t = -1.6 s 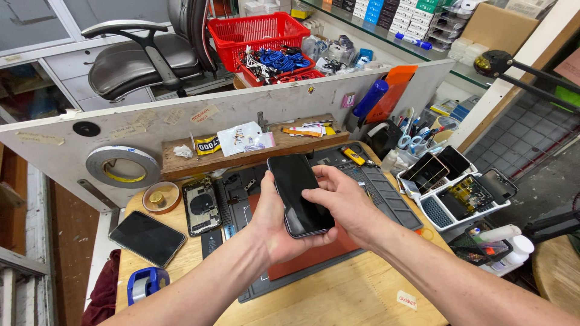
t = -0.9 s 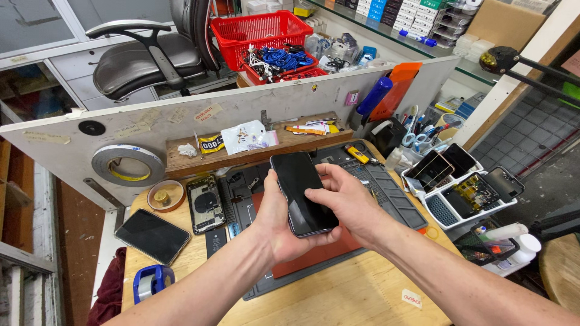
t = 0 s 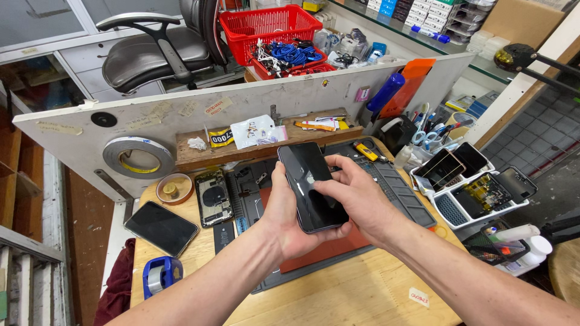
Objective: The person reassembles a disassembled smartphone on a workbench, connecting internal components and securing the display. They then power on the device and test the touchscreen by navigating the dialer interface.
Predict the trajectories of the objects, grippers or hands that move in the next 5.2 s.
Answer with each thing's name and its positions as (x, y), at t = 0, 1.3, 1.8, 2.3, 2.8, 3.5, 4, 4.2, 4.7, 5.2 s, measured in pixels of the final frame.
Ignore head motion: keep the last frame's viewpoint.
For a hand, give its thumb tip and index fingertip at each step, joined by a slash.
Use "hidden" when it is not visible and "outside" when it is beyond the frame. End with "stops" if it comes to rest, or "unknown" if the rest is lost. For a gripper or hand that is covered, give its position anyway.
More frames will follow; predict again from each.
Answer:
black-screen smartphone with loose display: (312, 187) (307, 183) (308, 187) (309, 189) (308, 193) (307, 207) (295, 215) (295, 214) (295, 214) (304, 221)
left hand: (276, 160)/(338, 173) (307, 171)/(313, 167) (308, 174)/(291, 146) (287, 155)/(292, 142) (285, 163)/(286, 151) (303, 269)/(296, 235) (301, 255)/(282, 220) (296, 255)/(278, 224) (298, 256)/(280, 230) (298, 254)/(279, 229)
right hand: (319, 184)/(318, 166) (308, 204)/(302, 176) (307, 207)/(299, 183) (313, 210)/(296, 185) (308, 217)/(299, 182) (312, 234)/(322, 191) (297, 245)/(312, 197) (301, 249)/(311, 195) (309, 242)/(310, 192) (319, 212)/(321, 195)

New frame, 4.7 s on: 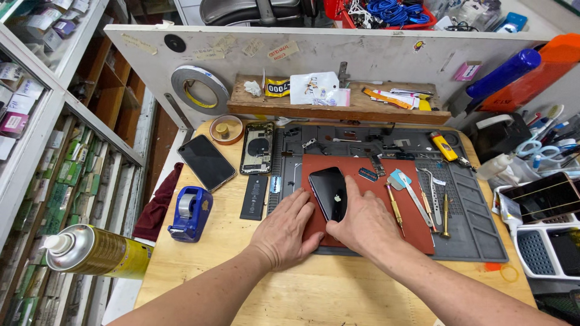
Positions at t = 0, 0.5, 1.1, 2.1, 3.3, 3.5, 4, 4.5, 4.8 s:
black-screen smartphone with loose display: (330, 193) (338, 203) (339, 204) (337, 202) stops
left hand: (320, 236)/(309, 203) (321, 234)/(309, 202) (320, 234)/(310, 202) (325, 234)/(311, 199) (315, 186)/(314, 171) (306, 182)/(314, 177) (295, 190)/(297, 184) (286, 208)/(284, 201) (309, 193)/(308, 178)
right hand: (335, 227)/(355, 175) (357, 199)/(367, 181) (368, 199)/(369, 188) (368, 199)/(367, 191) (365, 196)/(366, 188) (366, 196)/(368, 188) (365, 196)/(366, 188) (364, 196)/(367, 191) (364, 198)/(365, 193)

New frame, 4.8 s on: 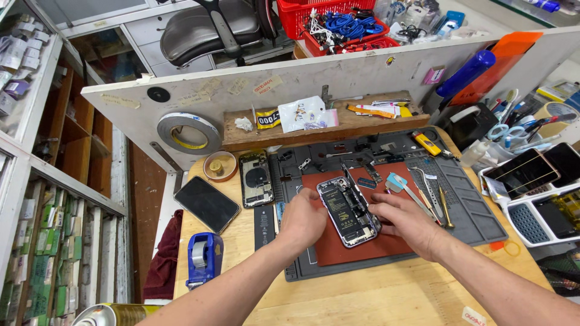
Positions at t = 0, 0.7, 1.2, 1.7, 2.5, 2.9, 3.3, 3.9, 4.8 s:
black-screen smartphone with loose display: (348, 211) (348, 211) (347, 211) (349, 210) (348, 210) (347, 212) (346, 207) (344, 205) (351, 197)
left hand: (322, 211)/(316, 196) (336, 223)/(325, 194) (332, 187)/(308, 180) (329, 189)/(313, 181) (327, 191)/(313, 181) (325, 186)/(314, 181) (321, 200)/(313, 180) (326, 205)/(330, 211) (336, 180)/(355, 193)
right hand: (374, 205)/(371, 199) (374, 205)/(371, 197) (373, 206)/(372, 197) (373, 204)/(373, 197) (372, 204)/(373, 197) (367, 209)/(377, 196) (352, 223)/(378, 193) (347, 225)/(371, 191) (358, 211)/(373, 190)

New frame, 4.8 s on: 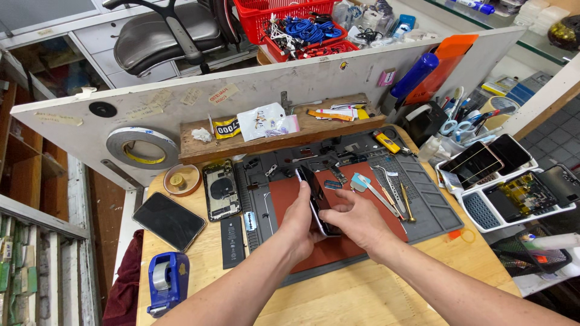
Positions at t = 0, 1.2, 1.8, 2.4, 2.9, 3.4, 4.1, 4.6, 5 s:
left hand: (302, 185)/(322, 196) (294, 182)/(327, 192) (299, 182)/(330, 197) (300, 181)/(330, 200) stops
right hand: (323, 215)/(339, 191) (354, 206)/(350, 215) stops

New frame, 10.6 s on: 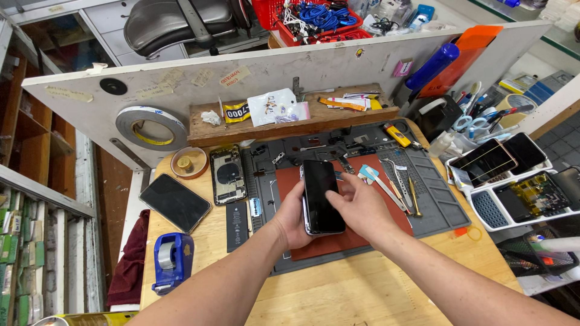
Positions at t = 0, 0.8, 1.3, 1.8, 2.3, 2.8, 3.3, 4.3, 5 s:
left hand: (308, 175)/(337, 189) (297, 169)/(332, 187) (297, 168)/(331, 185) (298, 169)/(339, 184) (298, 170)/(338, 183) (299, 168)/(340, 185) (299, 169)/(337, 183) (302, 169)/(335, 184) (303, 170)/(333, 186)
right hand: (328, 196)/(340, 174) (335, 193)/(329, 178) (337, 196)/(339, 175) (324, 222)/(336, 174) (328, 216)/(337, 175) (323, 223)/(336, 176) (330, 210)/(340, 175) (342, 202)/(344, 202) (329, 191)/(317, 172)

